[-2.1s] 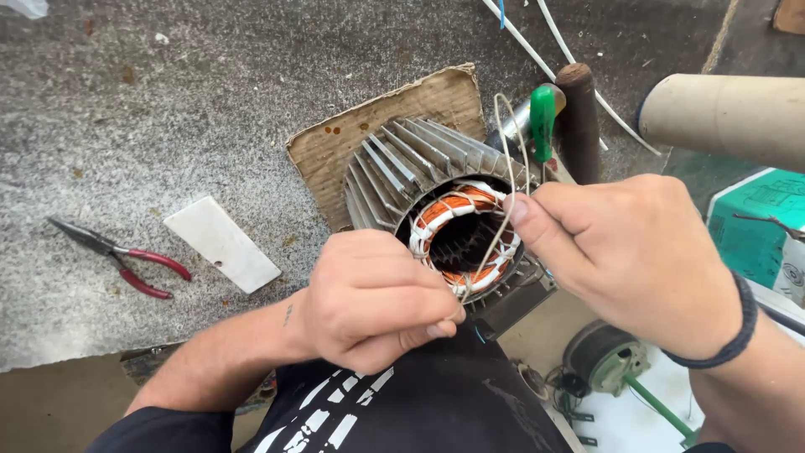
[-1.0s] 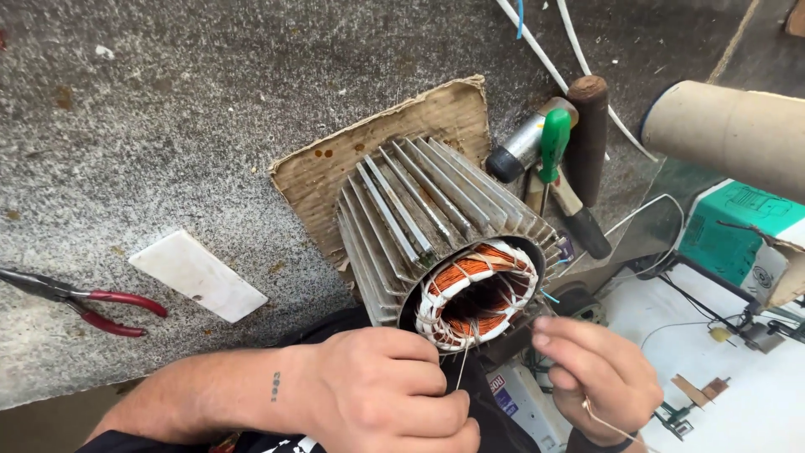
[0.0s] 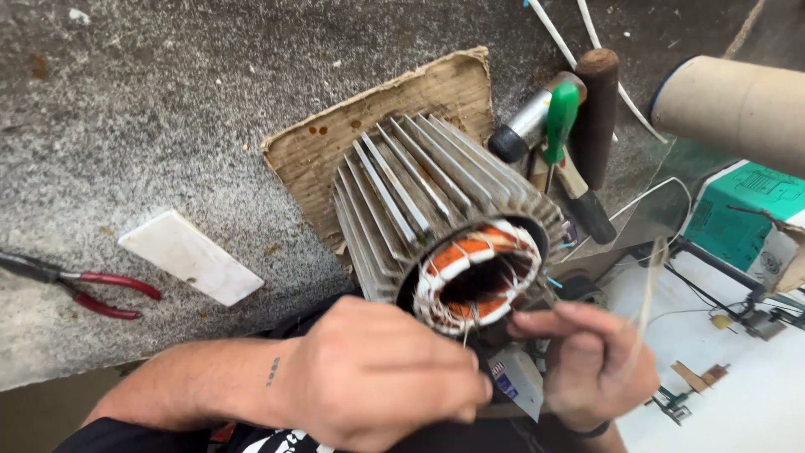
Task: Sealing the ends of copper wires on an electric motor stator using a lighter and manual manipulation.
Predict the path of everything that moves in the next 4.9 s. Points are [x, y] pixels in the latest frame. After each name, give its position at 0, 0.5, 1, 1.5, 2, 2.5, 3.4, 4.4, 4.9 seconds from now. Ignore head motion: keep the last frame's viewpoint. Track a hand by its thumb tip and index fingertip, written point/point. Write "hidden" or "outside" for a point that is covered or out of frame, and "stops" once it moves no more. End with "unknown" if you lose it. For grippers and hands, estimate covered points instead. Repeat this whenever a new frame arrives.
beige lacing string: [648, 296] [673, 269] [637, 341] [640, 363] [482, 298] [495, 341] [623, 253] [591, 209] [608, 277]
copper wire needle: [571, 313] [593, 297] [582, 321] [573, 341] [613, 324] hidden hidden [589, 234] [589, 291]
left hand: [459, 416]/[484, 396] [500, 367]/[500, 342] [513, 317]/[494, 318] [460, 325]/[446, 322] [440, 282]/[422, 281] [497, 351]/[462, 332] [463, 413]/[472, 436] [414, 430]/[430, 414] [413, 431]/[426, 403]
right hand: [586, 338]/[564, 308] [577, 328]/[543, 297] [520, 324]/[524, 311] [540, 348]/[545, 323] [577, 331]/[573, 314] unknown

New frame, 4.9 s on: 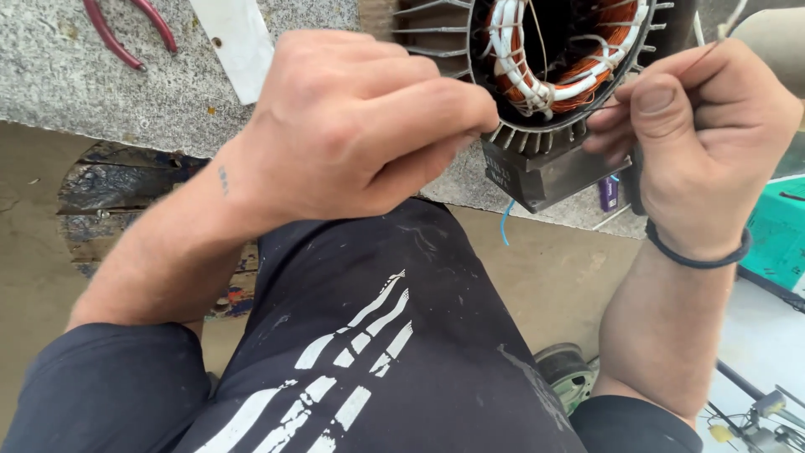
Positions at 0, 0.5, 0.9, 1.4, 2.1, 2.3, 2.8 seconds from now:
beige lacing string: [735, 15] [689, 79] [738, 20] hidden hidden hidden hidden
copper wire needle: [698, 58] [670, 94] [677, 100] [655, 93] [623, 82] [649, 128] [604, 104]
left hand: [466, 110]/[481, 117] [524, 48]/[545, 43] [557, 66]/[499, 102] [556, 65]/[502, 90] [588, 69]/[566, 63] [557, 80]/[551, 69] [583, 62]/[547, 53]
right hand: [650, 69]/[638, 89] [635, 91]/[638, 111] [634, 93]/[612, 116] [624, 19]/[638, 59] [693, 22]/[652, 58] [783, 49]/[688, 96] outside/[721, 72]

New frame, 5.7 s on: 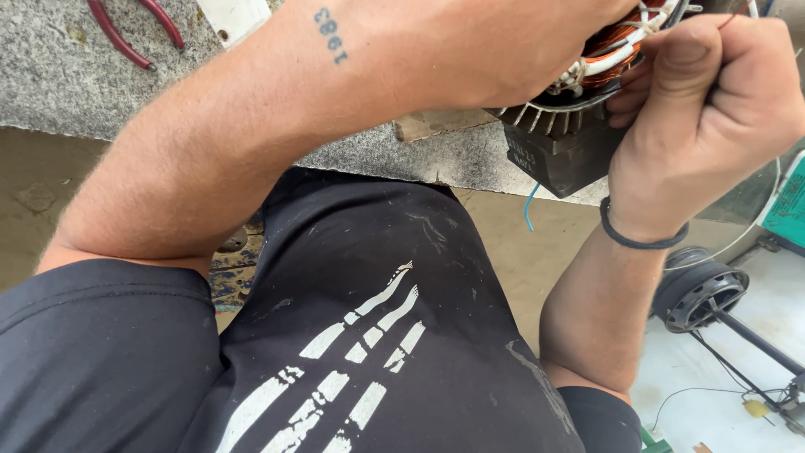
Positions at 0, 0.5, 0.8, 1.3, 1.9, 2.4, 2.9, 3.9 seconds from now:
beige lacing string: [654, 23] [650, 15] [647, 18] hidden hidden hidden outside outside
copper wire needle: [726, 23] [734, 19] [724, 13] outside [758, 13] outside [701, 56] [630, 148]
right hand: [704, 27]/[663, 52] [694, 24]/[661, 46] [693, 20]/[658, 45] outside/[658, 28] [640, 19]/[684, 34] [640, 14]/[690, 25] [627, 56]/[661, 67] [597, 176]/[652, 125]

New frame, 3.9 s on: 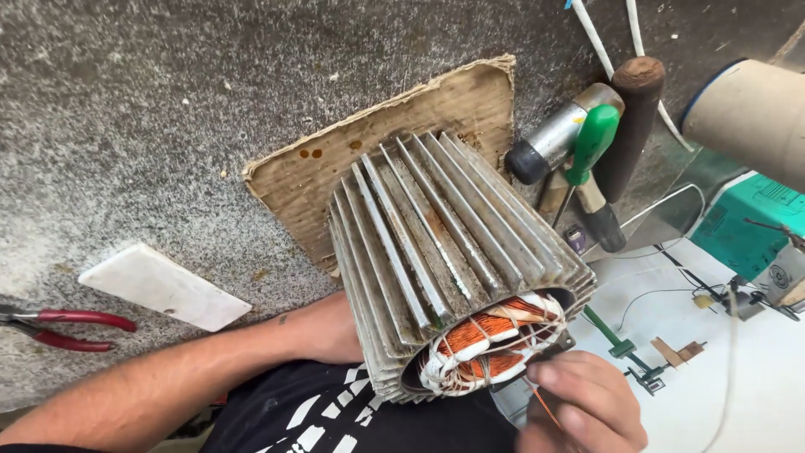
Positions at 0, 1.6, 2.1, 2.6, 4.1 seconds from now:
beige lacing string: [731, 365] [608, 184] [579, 341] hidden [563, 411]
copper wire needle: [547, 409] hidden [719, 402] hidden hidden
left hand: [405, 351]/[427, 330] [410, 343]/[429, 327] [415, 360]/[437, 342] [411, 418]/[434, 388] [552, 436]/[544, 413]
right hand: [525, 421]/[561, 404] [524, 331]/[534, 366] outside unknown

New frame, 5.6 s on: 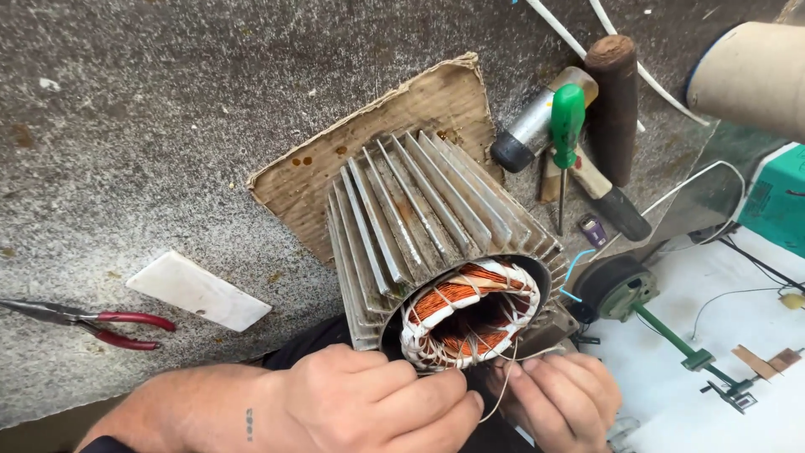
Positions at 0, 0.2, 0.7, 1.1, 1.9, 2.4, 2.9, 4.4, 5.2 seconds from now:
beige lacing string: [501, 393] [510, 361] [548, 387] [592, 448] outside outside [609, 410] hidden hidden
left hand: [467, 416]/[477, 400] [482, 420]/[497, 374] outside [499, 389]/[528, 362] [541, 368]/[537, 347] [621, 417]/[618, 399] [605, 419]/[605, 407] [507, 341]/[505, 311] [505, 354]/[456, 348]
right hand: [500, 365]/[515, 369] [492, 378]/[506, 373] [597, 434]/[551, 344] outside/[726, 425] unknown

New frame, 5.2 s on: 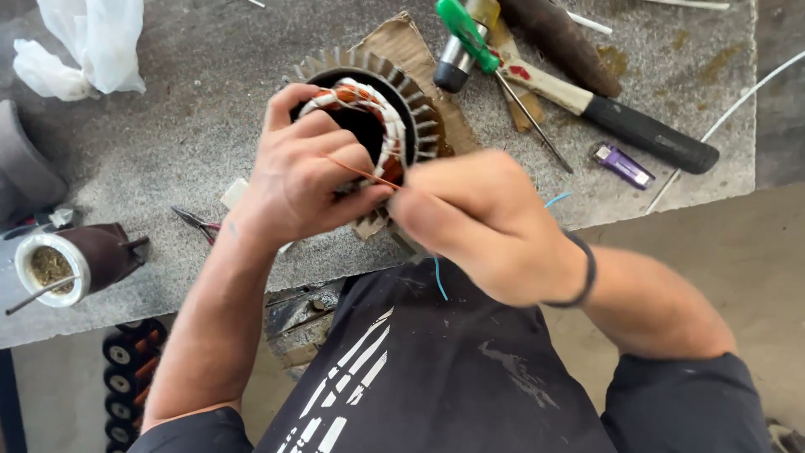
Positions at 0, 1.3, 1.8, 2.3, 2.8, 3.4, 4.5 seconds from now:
beige lacing string: hidden [506, 264] [481, 240] [373, 263] [360, 330] [343, 298] hidden
copper wire needle: [365, 174] hidden [709, 363] [403, 213] [404, 223] [390, 238] [487, 127]
left hand: [382, 178]/[350, 179] [374, 180]/[372, 171] [364, 175]/[377, 167] [387, 224]/[396, 193] [373, 216]/[342, 219] [349, 192]/[310, 199] unknown

